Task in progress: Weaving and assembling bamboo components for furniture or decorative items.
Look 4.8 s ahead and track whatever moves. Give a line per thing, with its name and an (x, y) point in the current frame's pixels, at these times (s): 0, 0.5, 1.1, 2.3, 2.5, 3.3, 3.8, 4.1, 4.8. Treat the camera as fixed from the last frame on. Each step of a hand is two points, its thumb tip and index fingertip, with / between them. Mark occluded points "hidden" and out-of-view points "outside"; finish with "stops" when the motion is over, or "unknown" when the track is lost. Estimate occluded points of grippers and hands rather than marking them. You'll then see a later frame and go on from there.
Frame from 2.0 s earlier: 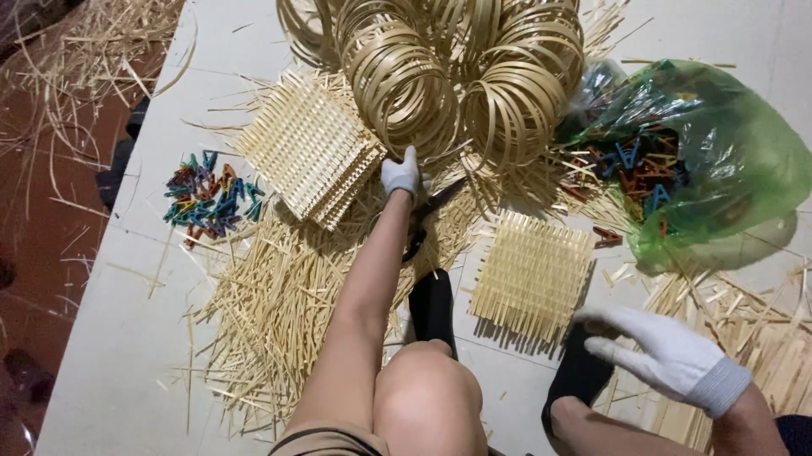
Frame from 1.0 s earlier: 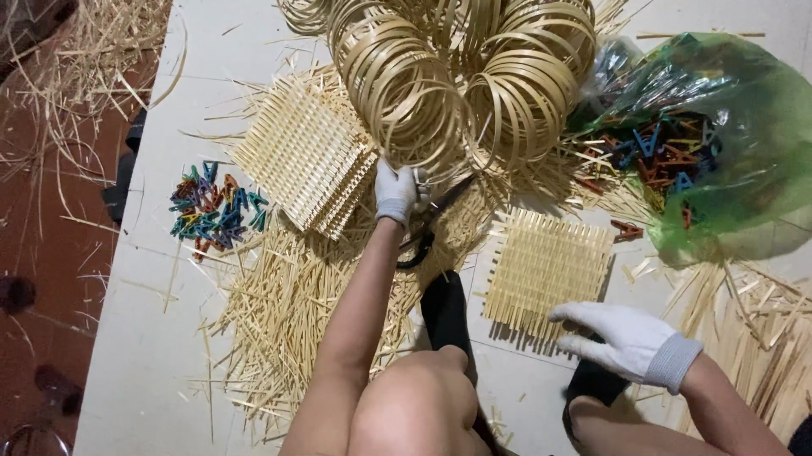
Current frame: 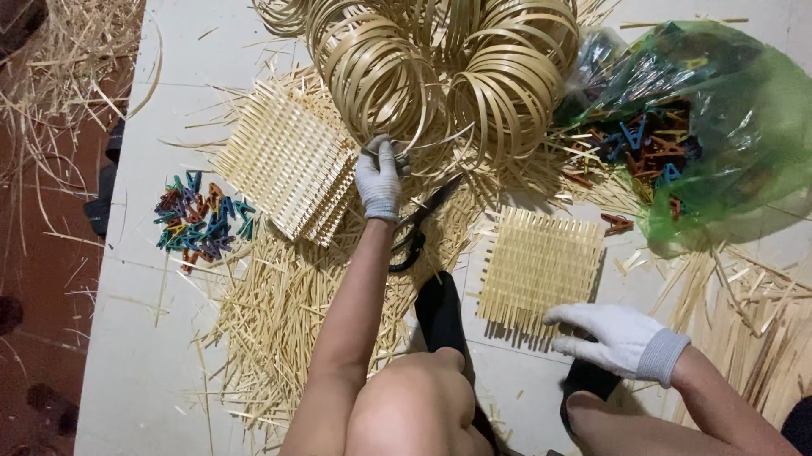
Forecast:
tied bundle of bamboo rings: (441, 61) (438, 64) (429, 43) (440, 27) (437, 10) (445, 7) (443, 13) outside (428, 20)
left hand: (387, 145)/(386, 136) (397, 147)/(392, 134) (400, 156)/(396, 143) (335, 63)/(332, 45) outside outside outside outside (461, 59)/(469, 61)
right hand: (553, 342)/(546, 317) (554, 331)/(543, 304) (442, 174)/(431, 126) (456, 127)/(453, 142) (458, 120)/(451, 140) (465, 117)/(455, 136) (463, 127)/(455, 139) (456, 118)/(446, 121) (412, 28)/(409, 23)

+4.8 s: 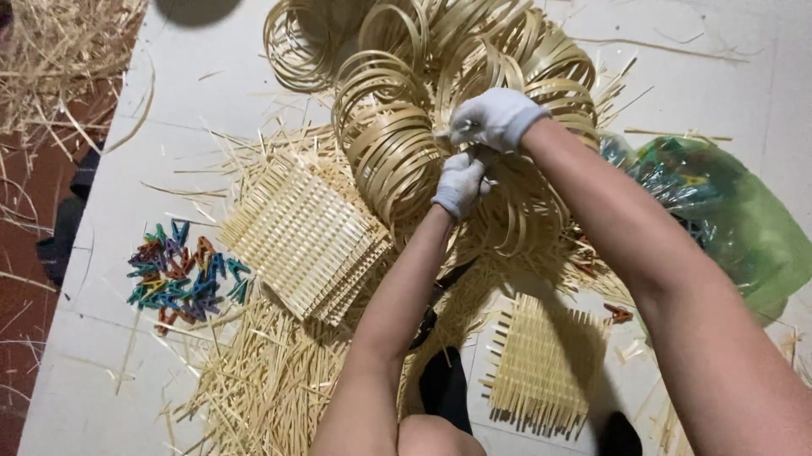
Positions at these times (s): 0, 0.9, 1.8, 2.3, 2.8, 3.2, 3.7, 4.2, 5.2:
tied bundle of bamboo rings: (463, 127) (464, 125) (459, 120) (457, 124) (456, 125) (457, 127) (461, 128) (462, 173) (462, 173)
left hand: (487, 160)/(494, 162) (483, 149)/(487, 146) (472, 142)/(477, 151) (491, 159)/(486, 125) (489, 149)/(488, 143) (490, 148)/(495, 146) (473, 143)/(468, 122) (482, 260)/(492, 236) (444, 270)/(448, 260)
right hand: (453, 139)/(448, 132) (482, 145)/(486, 138) (484, 156)/(481, 145) (491, 141)/(493, 143) (501, 154)/(513, 138) (493, 155)/(499, 146) (512, 165)/(523, 148) (494, 312)/(494, 303) outside

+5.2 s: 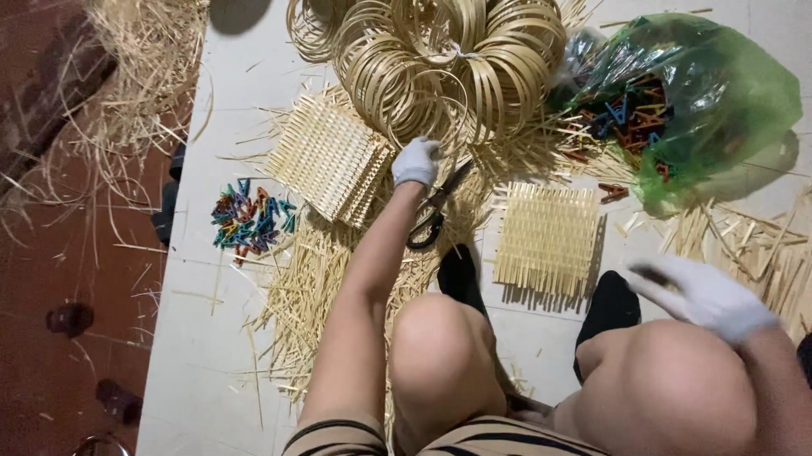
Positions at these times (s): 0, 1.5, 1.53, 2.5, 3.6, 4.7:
single bamboo ring: (435, 111) (559, 225) (558, 226) (553, 224) (544, 250) (541, 251)
woven bamboo mat: (547, 239) (547, 239) (547, 239) (547, 239) (542, 255) (540, 256)
left hand: (435, 153)/(438, 144) (518, 218)/(513, 206) (517, 219)/(512, 208) (516, 216)/(514, 201) (504, 243)/(510, 226) (532, 222)/(539, 217)
right hand: (632, 283)/(639, 270) (595, 226)/(602, 219) (595, 224)/(601, 216) (590, 226)/(597, 211) (583, 258)/(587, 243) (560, 227)/(560, 223)

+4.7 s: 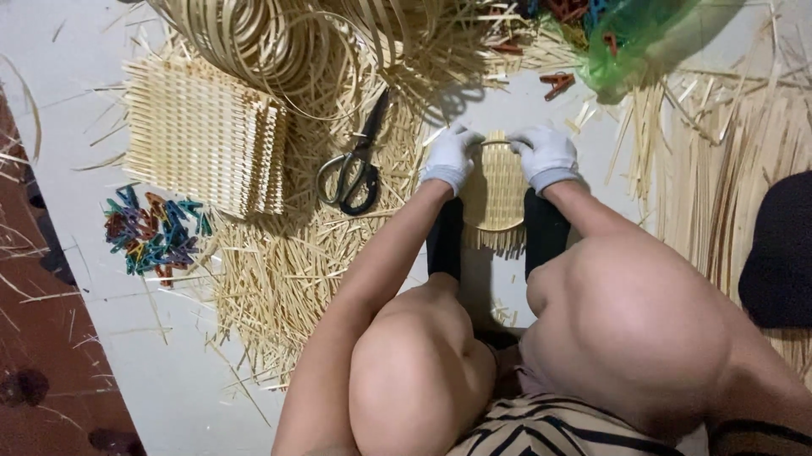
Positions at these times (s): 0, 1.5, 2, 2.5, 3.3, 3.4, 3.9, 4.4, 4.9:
single bamboo ring: (495, 184) (490, 181) (490, 181) (505, 165) (501, 191) (501, 190) (498, 191) (500, 190) (499, 171)
woven bamboo mat: (495, 186) (490, 184) (490, 183) (501, 166) (501, 191) (500, 190) (497, 194) (497, 191) (497, 171)
left hand: (477, 148)/(483, 140) (464, 146)/(455, 131) (488, 221)/(480, 236) (463, 163)/(463, 170) (493, 151)/(492, 141) (490, 149)/(492, 144) (485, 142)/(483, 146) (459, 166)/(461, 163) (454, 150)/(438, 130)
right hand: (510, 147)/(509, 140) (495, 131)/(501, 135) (432, 166)/(457, 169) (508, 109)/(517, 129) (514, 150)/(505, 144) (512, 149)/(505, 143) (497, 140)/(501, 147) (499, 134)/(506, 152) (519, 119)/(525, 134)

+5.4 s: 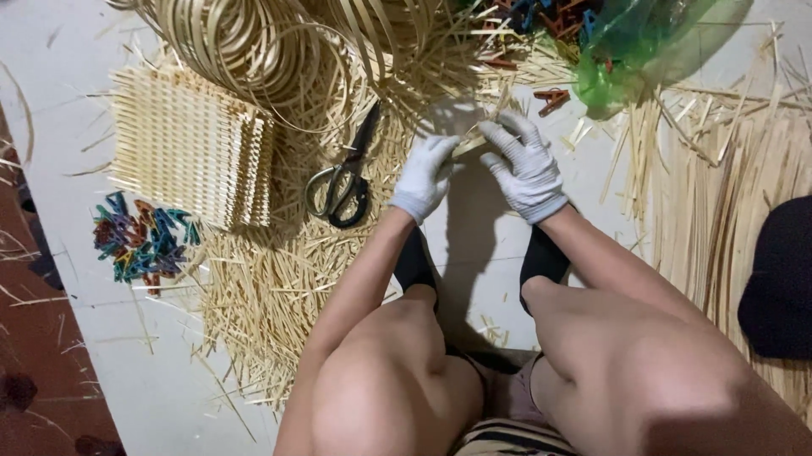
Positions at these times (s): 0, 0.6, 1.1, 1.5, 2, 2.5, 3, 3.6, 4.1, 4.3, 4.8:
single bamboo ring: (476, 144) (490, 145) (469, 135) (480, 131) (478, 173) (482, 157) (487, 166) (474, 149) (469, 153) (464, 147) (491, 146)
woven bamboo mat: (476, 137) (492, 140) (469, 130) (480, 126) (478, 170) (482, 154) (486, 164) (474, 147) (469, 152) (464, 146) (488, 144)
round wooden mold with block handle: (459, 119) (473, 123) (464, 114) (474, 111) (474, 168) (474, 153) (478, 165) (464, 146) (467, 149) (462, 140) (474, 133)
black scissors: (349, 168) (349, 168) (349, 168) (349, 168) (349, 168) (349, 168) (349, 168) (349, 168) (349, 166) (335, 202) (415, 200)
left hand: (458, 169)/(458, 140) (454, 164)/(474, 144) (443, 153)/(433, 130) (452, 144)/(450, 129) (454, 214)/(448, 187) (427, 218)/(429, 199) (421, 222)/(424, 201) (417, 223)/(424, 204) (343, 205)/(322, 186) (347, 222)/(335, 225) (398, 216)/(396, 208)
right hand: (487, 159)/(485, 126) (510, 149)/(516, 123) (496, 124)/(494, 116) (511, 120)/(509, 114) (506, 202)/(505, 179) (462, 178)/(461, 127) (468, 188)/(466, 136) (459, 176)/(466, 120) (515, 168)/(503, 160) (519, 165)/(494, 154) (502, 158)/(496, 129)

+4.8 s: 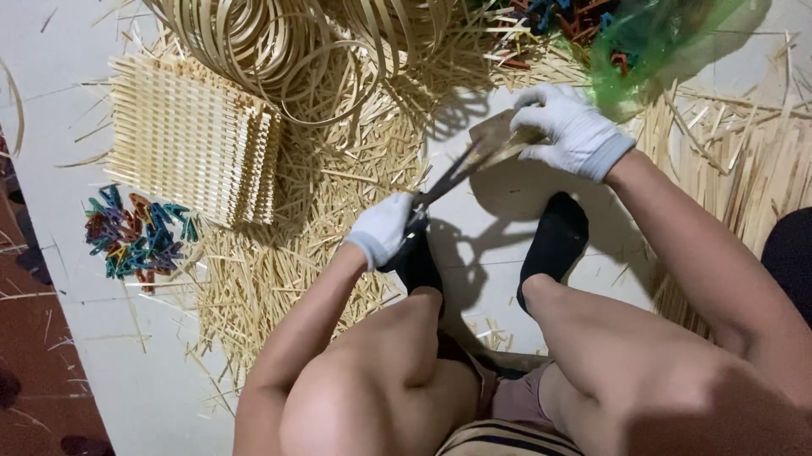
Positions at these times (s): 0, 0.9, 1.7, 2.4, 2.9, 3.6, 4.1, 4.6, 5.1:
single bamboo ring: (510, 147) (496, 166) (499, 152) (502, 149) (507, 149) (502, 149) (496, 150) (489, 151) (490, 153)
woven bamboo mat: (507, 144) (491, 156) (494, 143) (494, 145) (500, 142) (496, 144) (490, 146) stops
round wooden mold with block handle: (494, 133) (473, 153) (475, 147) (478, 142) (477, 143) (476, 140) (470, 144) (467, 139) (464, 139)
black scissors: (428, 200) (450, 211) (451, 202) (454, 209) (451, 214) (454, 206) (450, 211) (448, 211) (441, 214)
left hand: (410, 216)/(408, 208) (434, 236)/(433, 215) (444, 223)/(440, 209) (447, 230)/(438, 218) (438, 246)/(430, 236) (440, 230)/(436, 220) (439, 223)/(436, 231) (442, 233)/(429, 224) (425, 246)/(422, 232)
right hand: (522, 159)/(516, 130) (501, 182)/(507, 130) (500, 164)/(499, 112) (504, 174)/(497, 114) (504, 171)/(516, 81) (490, 163)/(495, 102) (492, 175)/(496, 126) (494, 172)/(491, 124) (488, 173)/(481, 105)

